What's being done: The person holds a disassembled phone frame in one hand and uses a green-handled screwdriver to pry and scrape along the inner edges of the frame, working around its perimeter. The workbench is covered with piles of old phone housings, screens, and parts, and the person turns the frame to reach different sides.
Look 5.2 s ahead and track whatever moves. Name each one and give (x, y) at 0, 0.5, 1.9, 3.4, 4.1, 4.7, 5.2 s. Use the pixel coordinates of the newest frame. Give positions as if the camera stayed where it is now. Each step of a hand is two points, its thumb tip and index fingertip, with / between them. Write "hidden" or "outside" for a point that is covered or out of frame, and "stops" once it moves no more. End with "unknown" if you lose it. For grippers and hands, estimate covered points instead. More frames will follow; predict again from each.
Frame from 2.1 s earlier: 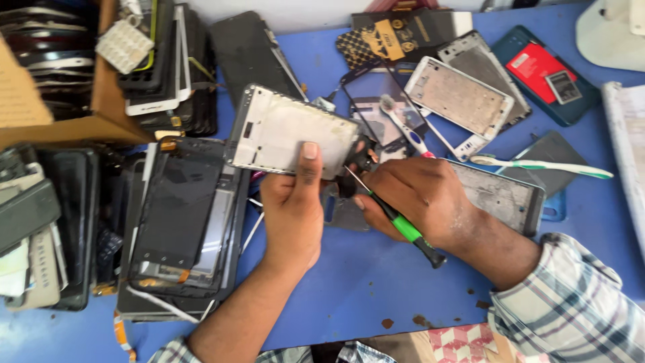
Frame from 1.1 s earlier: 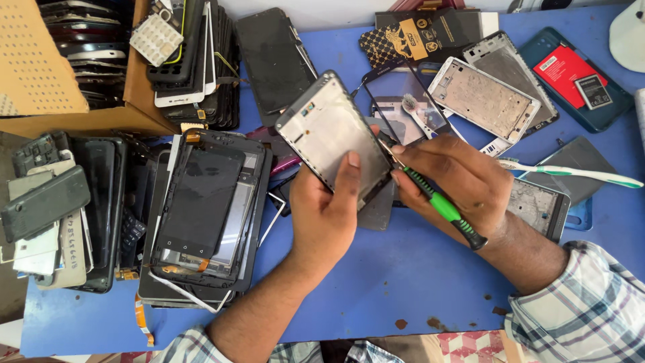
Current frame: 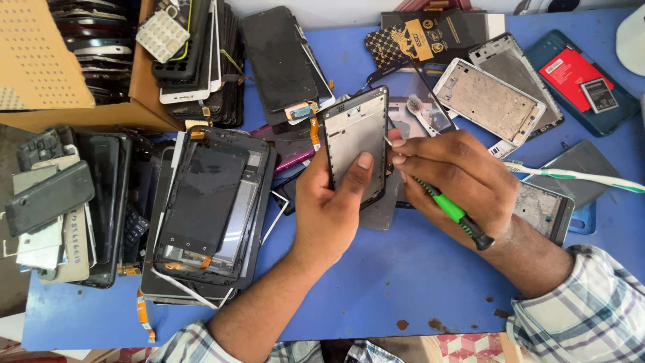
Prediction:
black phone frame with silver plate: (356, 146) (354, 144) (319, 135) (357, 145) (354, 143) (347, 144) (341, 147)
green-handled screwdriver: (443, 201) (439, 208) (438, 211) (411, 234) (411, 235) (407, 238) (407, 238)
left hand: (368, 159)/(372, 139) (361, 153)/(372, 132) (265, 139)/(335, 103) (277, 167)/(374, 141) (283, 176)/(376, 142) (283, 183)/(369, 142) (272, 183)/(371, 157)
right hand: (396, 169)/(400, 157) (394, 182)/(393, 171) (390, 191)/(405, 177) (374, 214)/(369, 201) (375, 215)/(366, 199) (371, 211)/(362, 199) (373, 216)/(365, 205)

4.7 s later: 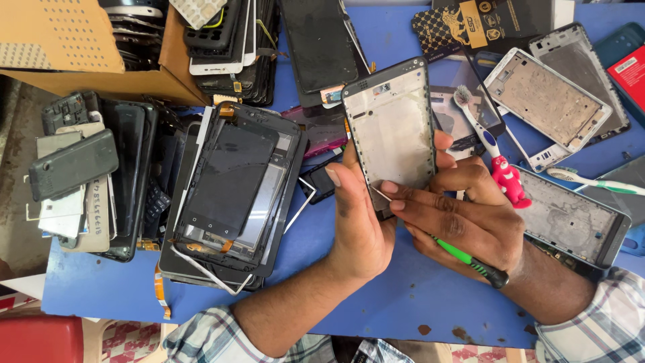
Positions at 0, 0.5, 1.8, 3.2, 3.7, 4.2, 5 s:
black phone frame with silver plate: (391, 136) (383, 139) (400, 141) (411, 140) (406, 145) (414, 144) (416, 145)
green-handled screwdriver: (445, 245) (446, 246) (457, 247) (462, 248) (466, 246) (467, 258) (467, 262)
left hand: (318, 175)/(413, 136) (305, 173)/(414, 152) (319, 172)/(427, 149) (327, 177)/(434, 140) (334, 189)/(431, 144) (335, 197)/(434, 144) (350, 213)/(425, 140)
right hand: (405, 211)/(399, 198) (407, 217)/(402, 205) (407, 220)/(405, 213) (411, 221)/(412, 207) (415, 224)/(420, 208) (418, 222)/(420, 213) (413, 226)/(415, 213)

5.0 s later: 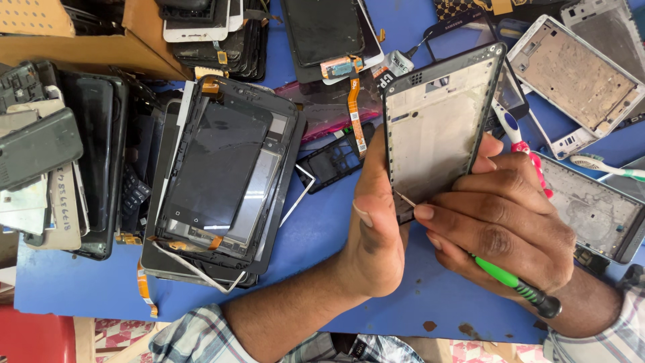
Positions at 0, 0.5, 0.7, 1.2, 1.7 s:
green-handled screwdriver: (485, 264) (482, 265) (481, 256) (502, 254) (517, 252)
left hand: (359, 218)/(442, 124) (361, 214)/(443, 131) (357, 201)/(443, 135) (327, 153)/(448, 148) (339, 143)/(450, 139)
right hand: (422, 221)/(427, 208) (420, 217)/(430, 203) (418, 228)/(431, 201) (456, 262)/(452, 200) (473, 247)/(463, 189)

